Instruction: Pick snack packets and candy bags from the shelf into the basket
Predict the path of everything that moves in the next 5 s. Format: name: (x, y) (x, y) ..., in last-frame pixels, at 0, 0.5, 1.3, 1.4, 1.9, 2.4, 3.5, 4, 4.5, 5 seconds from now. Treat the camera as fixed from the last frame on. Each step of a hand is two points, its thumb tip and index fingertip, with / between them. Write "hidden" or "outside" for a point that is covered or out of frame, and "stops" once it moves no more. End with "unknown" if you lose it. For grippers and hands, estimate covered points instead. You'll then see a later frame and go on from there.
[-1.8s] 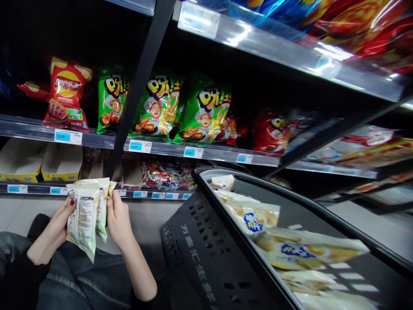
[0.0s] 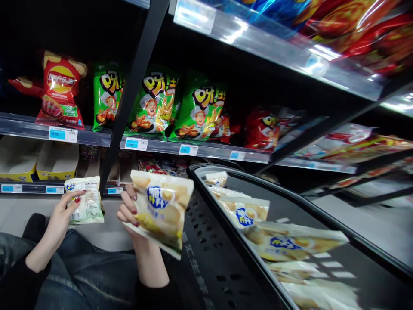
cream and yellow potato stick packet: (160, 210) (96, 194) (99, 222) (107, 205) (108, 205) (111, 207) (328, 191) (252, 217) (254, 214) (254, 214)
cream and yellow potato stick packet: (85, 200) (76, 195) (92, 240) (96, 249) (96, 233) (94, 260) hidden hidden (78, 205) (94, 216)
left hand: (80, 198)/(83, 192) (78, 200)/(83, 199) (91, 213)/(96, 217) (100, 224)/(103, 217) (97, 221)/(100, 215) (100, 231)/(107, 227) unknown
right hand: (140, 185)/(132, 199) (92, 208)/(88, 208) (114, 191)/(117, 197) (125, 185)/(126, 191) (128, 183)/(128, 188) (125, 188)/(125, 192) (347, 182)/(346, 175) (269, 209)/(256, 197) (91, 167)/(98, 168) (109, 189)/(112, 192)

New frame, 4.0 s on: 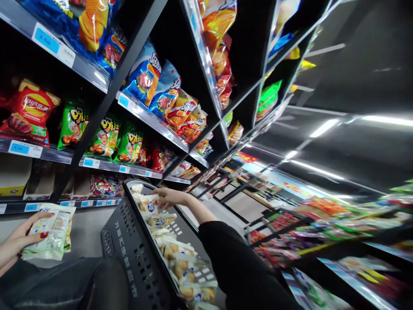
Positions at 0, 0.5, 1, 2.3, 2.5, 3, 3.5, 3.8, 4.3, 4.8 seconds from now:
cream and yellow potato stick packet: hidden (42, 214) (57, 222) (70, 231) (73, 229) (70, 221) (72, 222) (70, 223) (77, 218) (74, 223)
cream and yellow potato stick packet: hidden hidden hidden (45, 259) (41, 256) (41, 247) (43, 250) (36, 253) (47, 255) (58, 258)
right hand: (155, 202)/(152, 197) (63, 180)/(69, 180) (73, 197)/(75, 200) (78, 198)/(78, 206) (81, 197)/(82, 204) (85, 209)/(84, 213) (87, 200)/(85, 206) (90, 199)/(83, 193) (85, 202)/(85, 204) (83, 199)/(83, 202)

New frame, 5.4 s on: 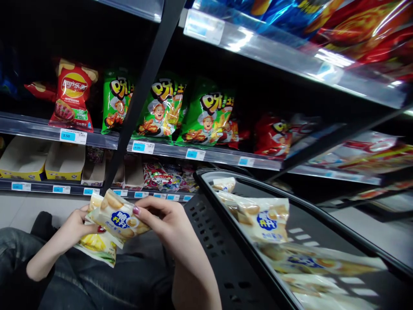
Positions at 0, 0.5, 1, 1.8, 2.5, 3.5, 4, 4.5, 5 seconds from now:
cream and yellow potato stick packet: (120, 220) (141, 245) (136, 235) (134, 229) (124, 231) (128, 218) (310, 178) (279, 231) (282, 224)
cream and yellow potato stick packet: (96, 241) (110, 267) (114, 264) (105, 251) (89, 245) (103, 267) (100, 250) (97, 234) (94, 218)
left hand: (105, 227)/(109, 219) (107, 267)/(118, 246) (119, 250)/(124, 240) (111, 241)/(115, 235) (101, 218)/(101, 219) (113, 245)/(111, 250) unknown
right hand: (134, 207)/(131, 213) (144, 207)/(143, 214) (139, 207)/(136, 208) (151, 203)/(146, 201) (146, 218)/(145, 218) (135, 216)/(136, 206) (349, 169)/(330, 159) (289, 220)/(267, 203) (94, 192)/(98, 189)

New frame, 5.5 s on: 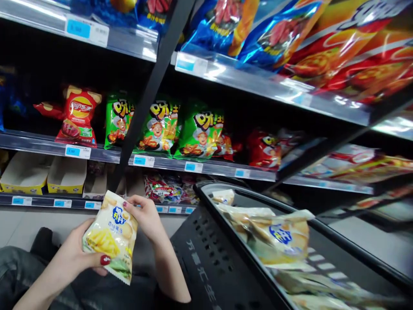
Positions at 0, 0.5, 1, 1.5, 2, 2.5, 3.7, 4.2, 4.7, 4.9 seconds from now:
cream and yellow potato stick packet: (112, 236) (118, 234) (133, 285) (124, 237) (124, 242) (128, 241) (119, 248) (126, 240) (117, 230) (114, 234)
left hand: (113, 256)/(108, 224) (109, 254)/(109, 239) (96, 266)/(127, 258) (115, 255)/(112, 250) (119, 267)/(119, 264) (111, 254)/(109, 254) (109, 275)/(112, 256) (111, 258)/(111, 259) (103, 230)/(102, 217) (101, 241)/(108, 236)
right hand: (123, 202)/(125, 208) (135, 215)/(135, 219) (159, 256)/(153, 259) (140, 213)/(139, 219) (133, 207)/(134, 211) (146, 222)/(144, 223) (130, 203)/(130, 210) (138, 218)/(138, 225) (138, 220)/(129, 218) (136, 217)/(133, 216)

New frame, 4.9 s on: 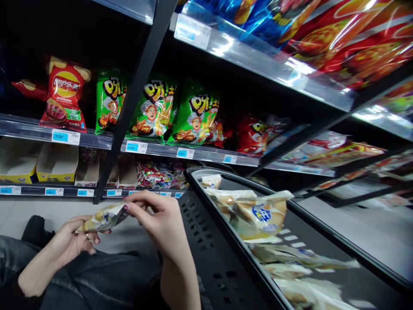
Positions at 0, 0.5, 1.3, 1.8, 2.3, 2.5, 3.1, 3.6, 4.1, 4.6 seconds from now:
cream and yellow potato stick packet: (103, 219) (121, 231) (113, 232) (101, 217) (89, 200) (88, 197) (82, 218) (88, 221) (87, 209) (78, 207)
left hand: (91, 225)/(99, 220) (113, 252)/(108, 266) (108, 248)/(109, 227) (100, 224)/(97, 215) (80, 201)/(82, 195) (82, 205)/(81, 193) (80, 208)/(81, 200) (83, 205)/(85, 200) (83, 204)/(86, 196) (65, 195)/(71, 190)
right hand: (125, 201)/(123, 200) (131, 192)/(129, 196) (129, 199)/(111, 185) (105, 188)/(104, 191) (95, 203)/(94, 193) (90, 214)/(93, 190) (94, 234)/(86, 213) (91, 211)/(86, 203) (95, 192)/(93, 192) (90, 192)/(87, 196)

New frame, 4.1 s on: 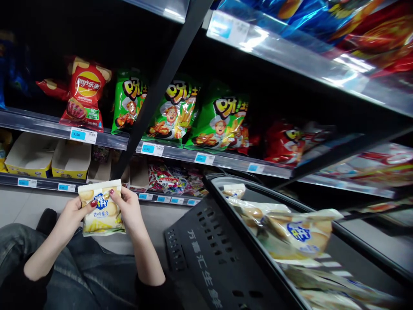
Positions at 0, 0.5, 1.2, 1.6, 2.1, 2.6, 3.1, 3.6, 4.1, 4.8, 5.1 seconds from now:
cream and yellow potato stick packet: (101, 208) (92, 204) (92, 208) (92, 203) (106, 216) (106, 214) (107, 214) (109, 216) (111, 218) (112, 218) (118, 220)
left hand: (98, 202)/(100, 194) (80, 191)/(85, 187) (81, 193)/(82, 198) (79, 186)/(93, 192) (108, 213)/(103, 202) (109, 227)/(112, 210) (111, 229)/(111, 214) (111, 232)/(110, 216) (112, 231)/(113, 216) (112, 237)/(112, 220) (117, 248)/(117, 220)
right hand: (110, 191)/(107, 191) (105, 190)/(102, 194) (93, 195)/(95, 192) (97, 193)/(98, 188) (122, 184)/(106, 186) (114, 186)/(114, 193) (119, 186)/(117, 194) (125, 190)/(121, 200) (123, 187)/(123, 198) (129, 191)/(125, 199) (132, 188)/(129, 194)

